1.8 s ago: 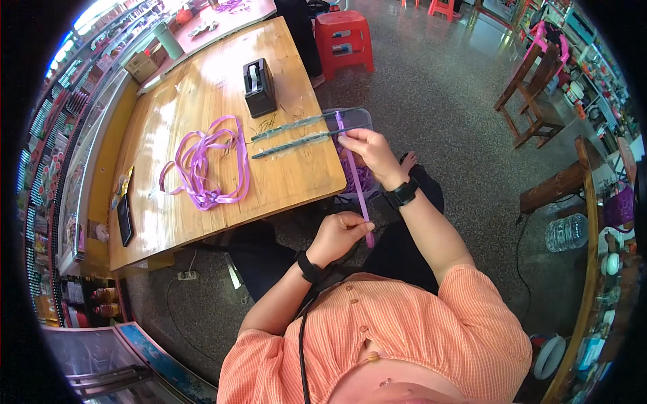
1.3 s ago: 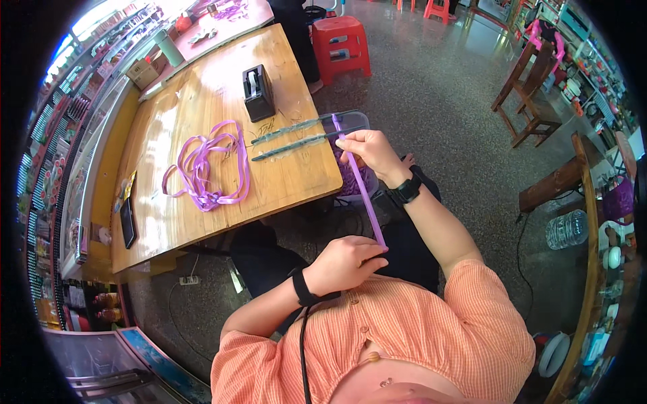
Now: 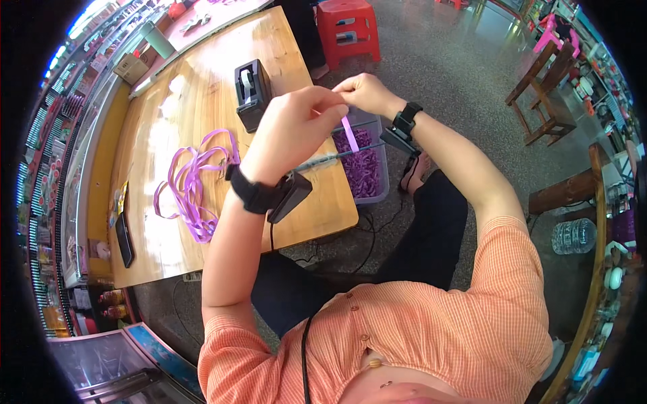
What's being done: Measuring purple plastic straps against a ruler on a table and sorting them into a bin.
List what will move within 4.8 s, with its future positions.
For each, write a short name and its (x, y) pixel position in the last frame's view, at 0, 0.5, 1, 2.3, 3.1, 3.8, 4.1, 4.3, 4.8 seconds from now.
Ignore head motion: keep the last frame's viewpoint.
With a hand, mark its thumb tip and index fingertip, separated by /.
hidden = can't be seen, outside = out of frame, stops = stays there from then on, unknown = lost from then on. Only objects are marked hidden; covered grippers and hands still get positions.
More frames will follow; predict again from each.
purple plastic strap: (348, 129) (354, 146) (351, 139) (351, 123) (355, 135) (354, 138) (354, 138) (352, 140) (359, 142)
left hand: (343, 110)/(338, 103) (351, 125)/(344, 126) (350, 126)/(344, 124) (318, 101)/(320, 106) (346, 125)/(342, 127) (345, 136)/(337, 146) (352, 142)/(351, 156) (357, 146)/(357, 160) (363, 155)/(364, 172)
right hand: (336, 97)/(330, 96) (356, 161)/(358, 170) (349, 151)/(348, 144) (339, 101)/(333, 90) (365, 133)/(353, 127) (359, 157)/(353, 164) (359, 153)/(356, 163) (362, 148)/(363, 160) (258, 87)/(268, 91)

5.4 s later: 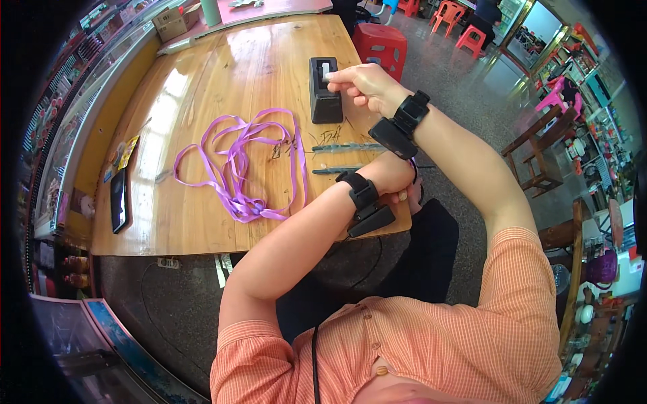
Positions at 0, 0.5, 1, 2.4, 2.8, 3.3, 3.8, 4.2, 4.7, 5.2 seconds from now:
purple plastic strap: hidden hidden (409, 156) hidden (406, 156) (401, 160) (400, 161) (402, 161) (402, 161) (390, 162)
piece of clear tape: (327, 77) (324, 115) (407, 142) hidden hidden hidden hidden hidden hidden hidden
left hand: (411, 171)/(411, 188) (419, 175)/(412, 187) (412, 171)/(409, 185) (408, 170)/(406, 179) (408, 172)/(403, 175) (405, 172)/(402, 173) (406, 171)/(405, 176) (405, 172)/(406, 177) (400, 163)/(400, 162) (422, 143)/(424, 146)
right hand: (329, 78)/(332, 84) (331, 120)/(335, 125) (409, 141)/(412, 141) (402, 157)/(398, 160) (426, 139)/(412, 136) (411, 155)/(400, 157) (397, 157)/(383, 158) (410, 154)/(391, 155) (414, 137)/(388, 153) (393, 151)/(384, 154)

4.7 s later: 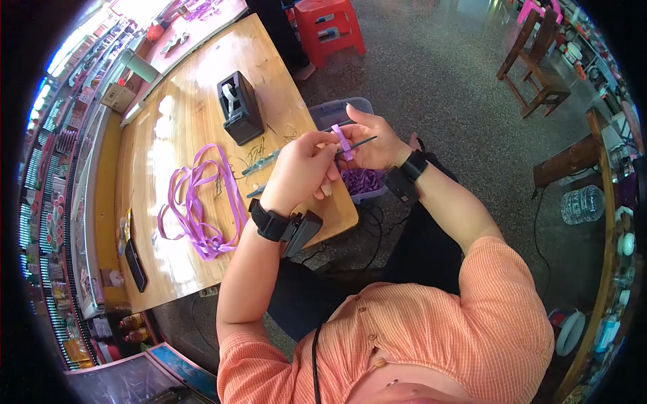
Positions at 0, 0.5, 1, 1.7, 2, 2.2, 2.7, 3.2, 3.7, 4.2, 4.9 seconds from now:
purple plastic strap: hidden hidden hidden (230, 203) (227, 194) (204, 197) (209, 118) (337, 182) (422, 156) (388, 137) (346, 129)
left hand: (333, 149)/(340, 145) (316, 132)/(330, 129) outside outside outside outside outside (314, 231)/(295, 183) (437, 182)/(428, 174) (383, 159)/(379, 149) (340, 140)/(345, 117)
right hand: (351, 108)/(328, 137) (339, 130)/(330, 138) (370, 125)/(370, 123) (256, 243)/(248, 228) (243, 239)/(244, 225) (195, 198)/(202, 188) (169, 52)/(171, 42) (357, 167)/(325, 144) (444, 141)/(427, 136) (382, 117)/(368, 110) (340, 139)/(333, 135)

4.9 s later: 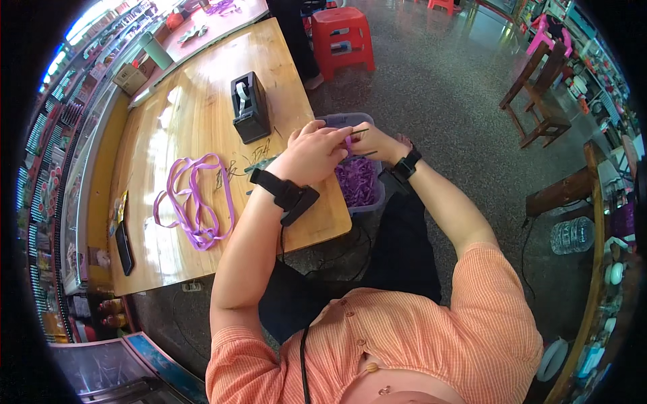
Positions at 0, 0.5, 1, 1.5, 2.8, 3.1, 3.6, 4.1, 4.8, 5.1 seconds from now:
purple plastic strap: (348, 142) (353, 179) (357, 203) (358, 207) (360, 208) (361, 207) (365, 216) (369, 227) (335, 129) (340, 139)
left hand: (341, 151)/(348, 130) (339, 152)/(344, 129) (350, 193)/(352, 174) (367, 252)/(367, 238) (378, 263)/(371, 265) (380, 261)/(374, 262) (386, 292)/(380, 288) (396, 296)/(395, 296) (322, 113)/(323, 108) (335, 128)/(330, 129)
right hand: (341, 151)/(335, 147) (354, 213)/(352, 216) (368, 263)/(364, 266) (368, 271)/(363, 276) (342, 152)/(335, 154) (342, 149)/(334, 148) (351, 177)/(343, 182) (383, 237)/(372, 231) (323, 97)/(318, 93) (333, 120)/(329, 119)

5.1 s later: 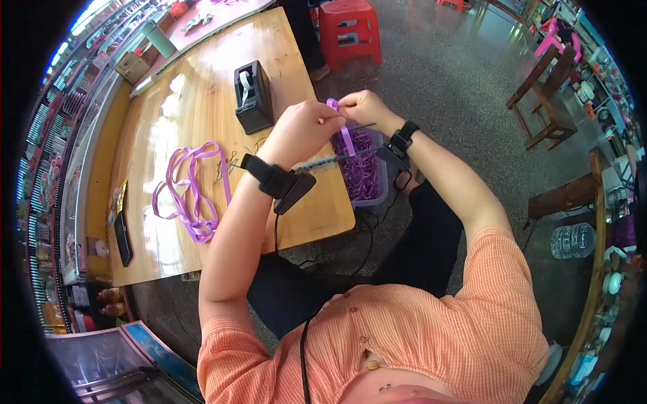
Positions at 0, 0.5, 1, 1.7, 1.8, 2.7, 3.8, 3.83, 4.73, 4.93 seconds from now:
purple plastic strap: (345, 132) (347, 145) (351, 162) (355, 162) (350, 141) (348, 139) (346, 142) (345, 142) (353, 142) (356, 147)
left hand: (341, 121)/(334, 121) (345, 128)/(334, 131) (346, 129)/(335, 129) (344, 126)/(334, 129) (339, 118)/(333, 125) (343, 129)/(338, 128) (346, 147)/(343, 163) (346, 146)/(345, 162) (359, 158)/(355, 179) (361, 159)/(358, 175)
right hand: (338, 113)/(334, 111) (352, 164)/(349, 163) (358, 204)/(359, 198) (373, 203)/(365, 187) (363, 152)/(355, 135) (344, 119)/(342, 120) (353, 160)/(348, 164) (353, 160)/(348, 165) (246, 92)/(256, 95) (242, 84)/(251, 88)

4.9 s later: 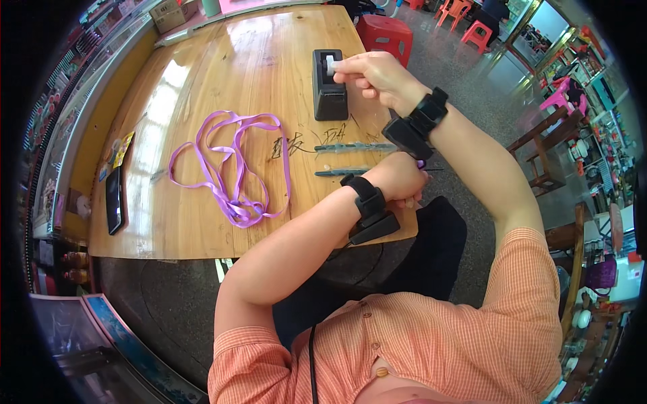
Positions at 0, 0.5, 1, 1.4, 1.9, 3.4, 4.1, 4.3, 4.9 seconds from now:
piece of clear tape: (331, 67) (336, 119) (414, 144) (412, 156) hidden hidden hidden hidden hidden
left hand: (422, 176)/(417, 190) (432, 185)/(420, 194) (423, 187)/(415, 186) (425, 186)/(415, 189) (423, 187)/(413, 184) (422, 187)/(413, 182) (423, 187)/(416, 184) (421, 187)/(414, 184) (403, 168)/(406, 155)
right hand: (334, 67)/(337, 75) (338, 116)/(343, 125) (419, 141)/(416, 141) (419, 156)/(413, 152) (416, 157)/(410, 136) (423, 157)/(412, 162) (403, 157)/(391, 158) (413, 155)/(398, 155) (419, 149)/(405, 152)

